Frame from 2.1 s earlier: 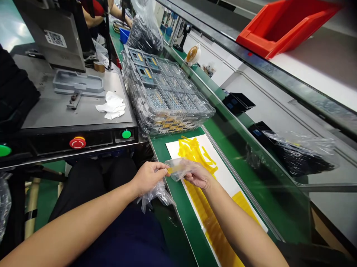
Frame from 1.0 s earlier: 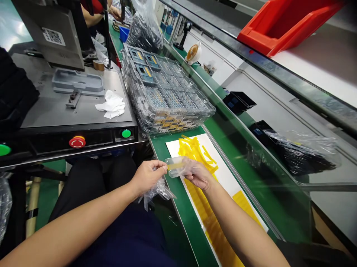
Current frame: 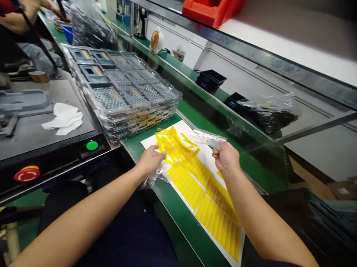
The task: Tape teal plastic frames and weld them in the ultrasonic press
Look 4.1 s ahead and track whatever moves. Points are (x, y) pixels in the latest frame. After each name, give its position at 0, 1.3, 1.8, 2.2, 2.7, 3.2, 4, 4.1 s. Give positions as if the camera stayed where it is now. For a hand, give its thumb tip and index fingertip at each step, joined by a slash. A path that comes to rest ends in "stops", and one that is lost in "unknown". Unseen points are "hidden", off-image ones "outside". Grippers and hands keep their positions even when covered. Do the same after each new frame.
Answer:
bunch of crumpled clear film: (156, 175) (98, 214) (97, 213) (97, 213) (97, 213) (97, 214) (109, 223) (104, 230)
clear backing sheet with yellow tape strips: (208, 138) (194, 176) (206, 163) (198, 162) (201, 161) (209, 140) (128, 180) (119, 187)
left hand: (166, 152)/(162, 150) (107, 196)/(99, 200) (105, 195)/(98, 200) unknown
right hand: (219, 139)/(221, 145) (199, 183)/(201, 186) (218, 162)/(217, 162) (209, 168)/(202, 166) (209, 159)/(209, 160) (218, 143)/(218, 146) (121, 200)/(116, 199) (110, 219)/(105, 215)

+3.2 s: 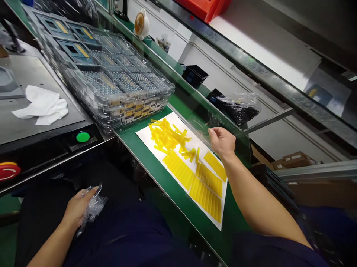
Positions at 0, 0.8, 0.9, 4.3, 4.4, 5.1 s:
bunch of crumpled clear film: (94, 207) (116, 209) (112, 216) (93, 199) stops
clear backing sheet with yellow tape strips: (201, 129) (132, 168) (121, 176) hidden hidden hidden
clear backing sheet with yellow tape strips: (179, 169) (179, 169) (179, 169) (185, 155) (188, 150) (196, 138)
left hand: (100, 187)/(93, 193) (118, 191)/(116, 173) (121, 191)/(121, 182) (95, 193)/(90, 189) stops
right hand: (208, 131)/(208, 134) (128, 186)/(122, 186) (118, 205)/(111, 202) (196, 148)/(194, 150) (200, 144)/(198, 147) (205, 136)/(203, 136)

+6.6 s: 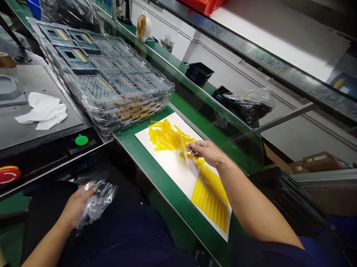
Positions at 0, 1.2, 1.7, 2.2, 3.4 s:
clear backing sheet with yellow tape strips: (189, 156) (195, 143) (188, 134) (193, 131) (198, 122)
right hand: (188, 143)/(189, 148) (199, 135)/(200, 139) (203, 126)/(201, 130) (203, 123)/(202, 127) (215, 115)/(214, 119)

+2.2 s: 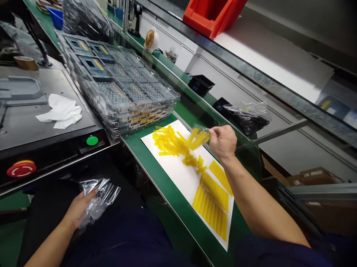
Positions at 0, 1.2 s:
clear backing sheet with yellow tape strips: (197, 138) (203, 130)
right hand: (207, 132)/(206, 135) (219, 125)/(218, 128)

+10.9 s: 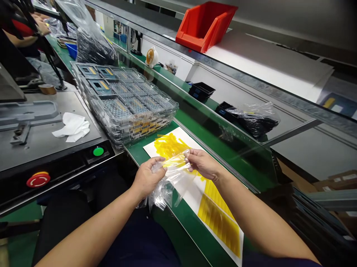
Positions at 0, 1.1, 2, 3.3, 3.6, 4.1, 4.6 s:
bunch of crumpled clear film: (161, 193) (161, 194) (161, 194) (149, 208) (152, 201) (153, 204) (152, 199)
clear backing sheet with yellow tape strips: (177, 169) (177, 170) (178, 170) (174, 181) (172, 174) (170, 174) (168, 174)
left hand: (166, 168)/(165, 161) (165, 169)/(163, 164) (166, 168)/(165, 164) (168, 178)/(162, 184) (160, 163)/(163, 170) (165, 172)/(165, 173) (159, 170)/(157, 170)
right hand: (182, 154)/(187, 158) (184, 153)/(188, 158) (184, 154)/(189, 159) (177, 162)/(181, 168) (175, 156)/(176, 159) (172, 156)/(173, 158) (170, 155)/(172, 158)

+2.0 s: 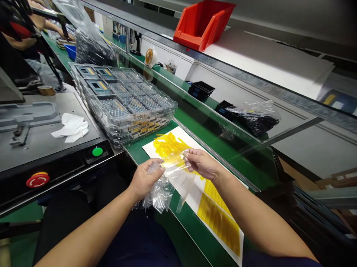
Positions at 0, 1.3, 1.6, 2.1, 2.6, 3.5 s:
bunch of crumpled clear film: (160, 194) (148, 207) (150, 200) (151, 204) (150, 198) (146, 199)
clear backing sheet with yellow tape strips: (176, 169) (172, 180) (170, 173) (168, 173) stops
left hand: (164, 168)/(163, 163) (166, 177)/(160, 183) (158, 162)/(162, 170) (163, 171)/(163, 172) (158, 169)/(155, 169) (154, 167)/(154, 170)
right hand: (182, 153)/(187, 158) (175, 161)/(179, 167) (173, 155)/(175, 158) (170, 155)/(172, 157) (169, 154)/(171, 157) (170, 150)/(171, 153)

